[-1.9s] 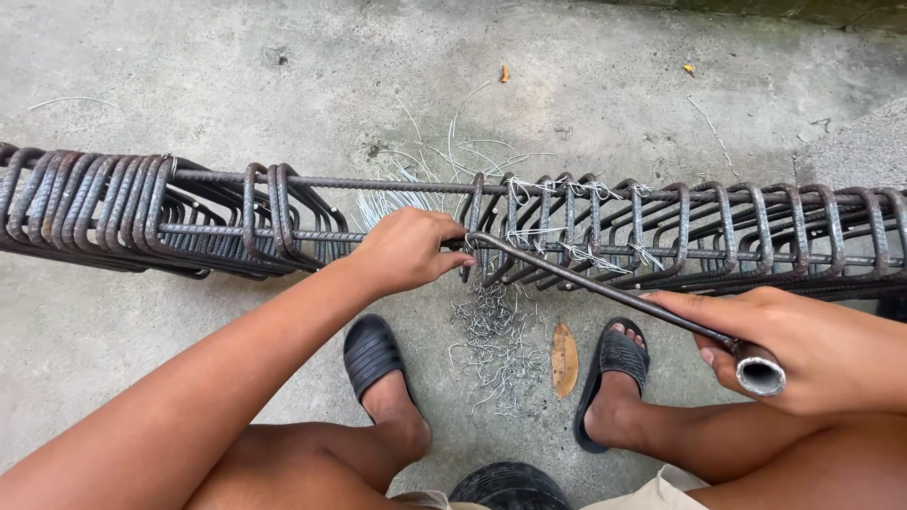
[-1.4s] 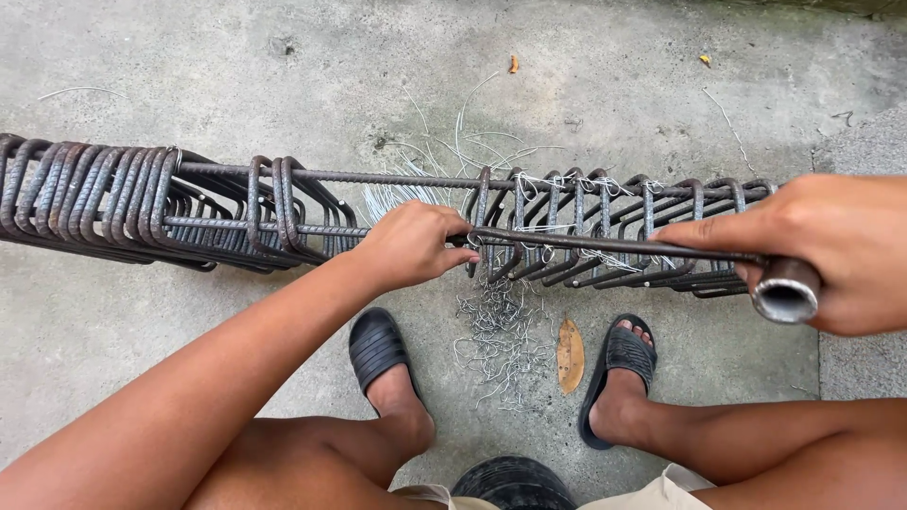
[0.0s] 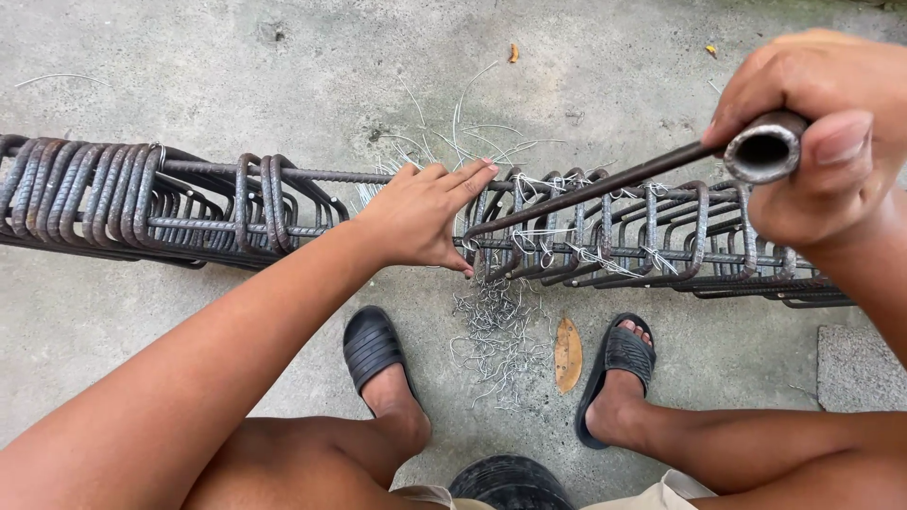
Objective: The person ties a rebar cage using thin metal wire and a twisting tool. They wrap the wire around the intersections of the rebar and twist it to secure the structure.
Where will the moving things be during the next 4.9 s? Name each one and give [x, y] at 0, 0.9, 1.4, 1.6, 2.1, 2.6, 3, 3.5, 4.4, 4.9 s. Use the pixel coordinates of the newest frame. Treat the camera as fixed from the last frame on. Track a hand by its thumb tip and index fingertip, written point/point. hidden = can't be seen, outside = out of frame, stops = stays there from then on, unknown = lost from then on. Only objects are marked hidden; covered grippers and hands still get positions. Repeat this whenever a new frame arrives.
T-handled metal twisting hook: [645, 171] [536, 57] [572, 164] [592, 224] [602, 330] [548, 248] [590, 282] [581, 296] [831, 224] [719, 336]
left hand: [469, 282]/[492, 164] [474, 265]/[494, 161] [481, 281]/[492, 160] [496, 287]/[508, 178] [579, 323]/[586, 330] [538, 222]/[541, 250] [466, 279]/[488, 164] [473, 241]/[496, 166] [482, 275]/[492, 167] [483, 273]/[492, 164]
right hand: [849, 136]/[727, 150] outside/[577, 11] unknown

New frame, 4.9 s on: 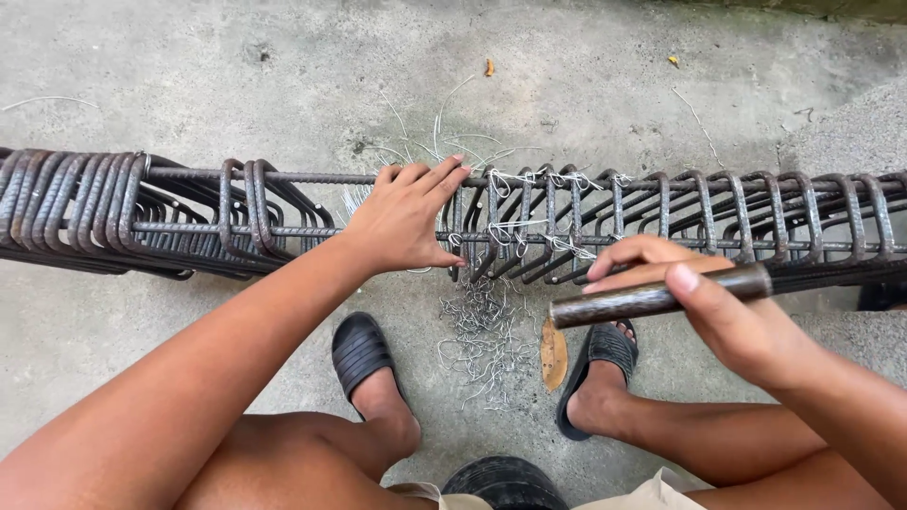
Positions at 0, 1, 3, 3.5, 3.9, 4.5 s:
T-handled metal twisting hook: [660, 296] [686, 342] [867, 316] [852, 246] [906, 212] [738, 207]
folded length of thin tie wire: hidden hidden [364, 296] [367, 289] [418, 332] [637, 202]
left hand: [459, 266]/[462, 163] [445, 230]/[424, 184] [411, 298]/[409, 295] [424, 276]/[417, 278] [471, 319]/[436, 293] [640, 265]/[643, 164]
right hand: [673, 270]/[592, 305] [707, 306]/[648, 349] outside outside outside [669, 216]/[644, 196]

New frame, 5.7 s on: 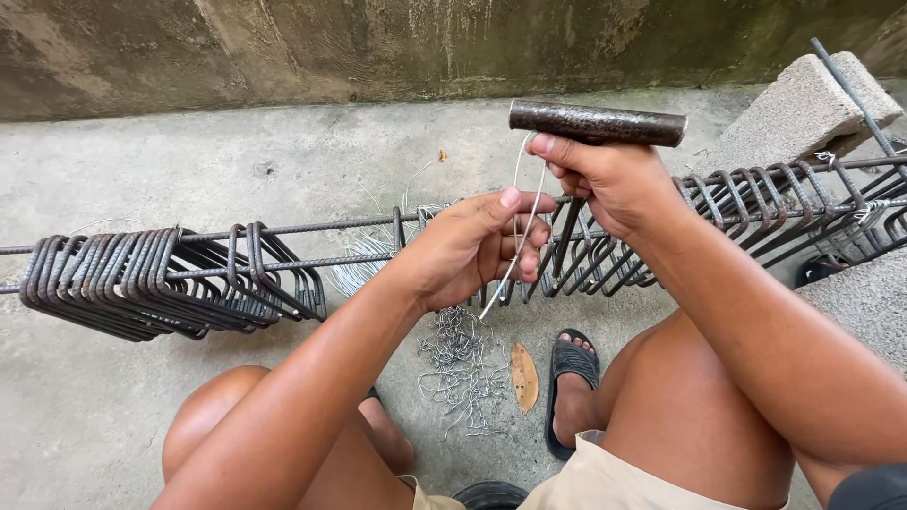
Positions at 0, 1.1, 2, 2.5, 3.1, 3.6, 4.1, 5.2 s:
T-handled metal twisting hook: [581, 177] [534, 216] [468, 132] [481, 157] [483, 148] [493, 165] [532, 171] [521, 193]
folded length of thin tie wire: [524, 224] [391, 238] [429, 304] [433, 306] [444, 285] [449, 287] [458, 310] [487, 323]
left hand: [509, 188]/[550, 202] [381, 255]/[365, 269] [409, 313]/[418, 303] [409, 316]/[422, 293] [433, 300]/[432, 298] [433, 303]/[434, 304] [433, 324]/[431, 317] [460, 346]/[467, 333]
right hand: [535, 137]/[555, 147] [507, 228]/[554, 245] [358, 187]/[397, 189] [386, 232]/[419, 228] [393, 214]/[418, 210] [389, 228]/[418, 230] [418, 214]/[454, 217] [418, 279]/[443, 279]

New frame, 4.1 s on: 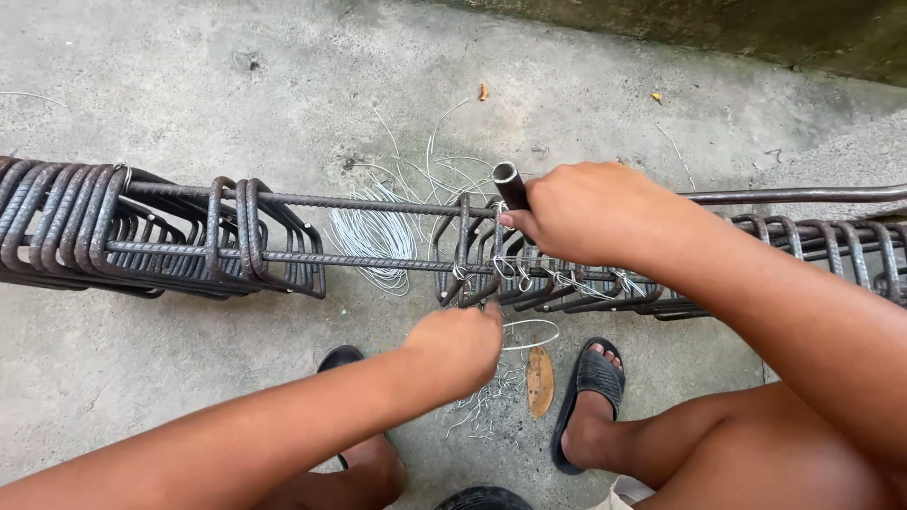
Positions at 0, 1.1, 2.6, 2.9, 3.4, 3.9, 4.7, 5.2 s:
T-handled metal twisting hook: [701, 198] [643, 203] [648, 214] [721, 210] [777, 165] [848, 160] [862, 191] [845, 190]
folded length of thin tie wire: [524, 334] [544, 341] [532, 343] [527, 330] [505, 302] [453, 211] [469, 203] [469, 204]
left hand: [486, 342]/[478, 325] [501, 355]/[510, 341] [506, 348]/[497, 354] [480, 338]/[494, 301] [479, 319]/[479, 288] [441, 249]/[443, 191] [456, 283]/[464, 177] [461, 292]/[469, 184]
right hand: [513, 218]/[552, 222] [477, 284]/[507, 287] [478, 283]/[507, 292] [487, 246]/[554, 267] [758, 181]/[760, 207] [818, 182]/[805, 205] [826, 201]/[827, 240] [814, 200]/[823, 244]

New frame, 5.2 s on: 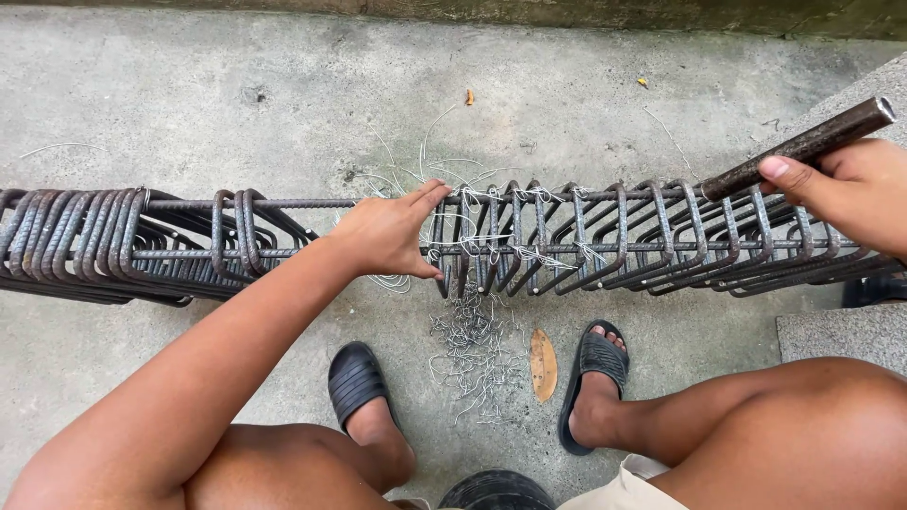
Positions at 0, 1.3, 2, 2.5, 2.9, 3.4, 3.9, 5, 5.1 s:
T-handled metal twisting hook: [801, 149] [768, 154] [820, 187] [680, 177] [642, 212] [661, 227] [666, 222] [675, 192] [681, 204]
folded length of thin tie wire: [442, 201] [444, 202] [426, 171] [561, 227] [563, 253] [571, 253] [569, 246] [542, 245] [547, 256]
left hand: [441, 282]/[442, 183] [448, 278]/[442, 179] [432, 199]/[414, 143] [539, 259]/[512, 241] [545, 256]/[521, 265] [545, 255]/[517, 272] [547, 246]/[520, 270] [550, 220]/[573, 240] [558, 230]/[581, 250]
right hand: [769, 162]/[791, 205] [744, 174]/[773, 212] [760, 156]/[780, 208] [618, 195]/[598, 187] [574, 269]/[570, 225] [594, 256]/[591, 223] [599, 241]/[600, 225] [604, 200]/[612, 197] [610, 198]/[614, 199]

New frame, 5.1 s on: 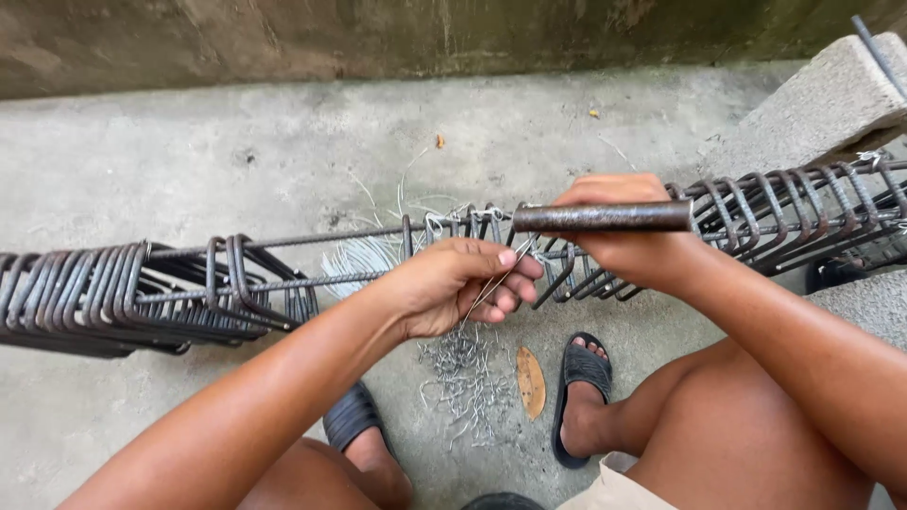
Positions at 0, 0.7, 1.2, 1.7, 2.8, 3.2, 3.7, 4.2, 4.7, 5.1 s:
T-handled metal twisting hook: [604, 218] [597, 230] [653, 171] [590, 172] [606, 164] [594, 201] [621, 311] [616, 327] [631, 369] [655, 416]
folded length of thin tie wire: [500, 278] [510, 258] [530, 218] [506, 196] [498, 166] [461, 189] [381, 210] [402, 229] [396, 228] [392, 224]
left hand: [508, 254]/[532, 269] [520, 275]/[536, 288] [503, 244]/[528, 256] [483, 218]/[502, 222] [493, 214]/[509, 190] [436, 194]/[445, 190] [365, 210]/[369, 205] [386, 236]/[391, 238] [386, 224]/[383, 231] [376, 210]/[387, 219]
right hand: [545, 220]/[548, 220] [557, 241]/[546, 241] [586, 177]/[585, 187] [541, 170]/[549, 187] [536, 160]/[546, 197] [587, 144]/[538, 184] [620, 306]/[582, 331] [601, 335]/[608, 375] [623, 406]/[585, 381] [615, 464]/[627, 468]

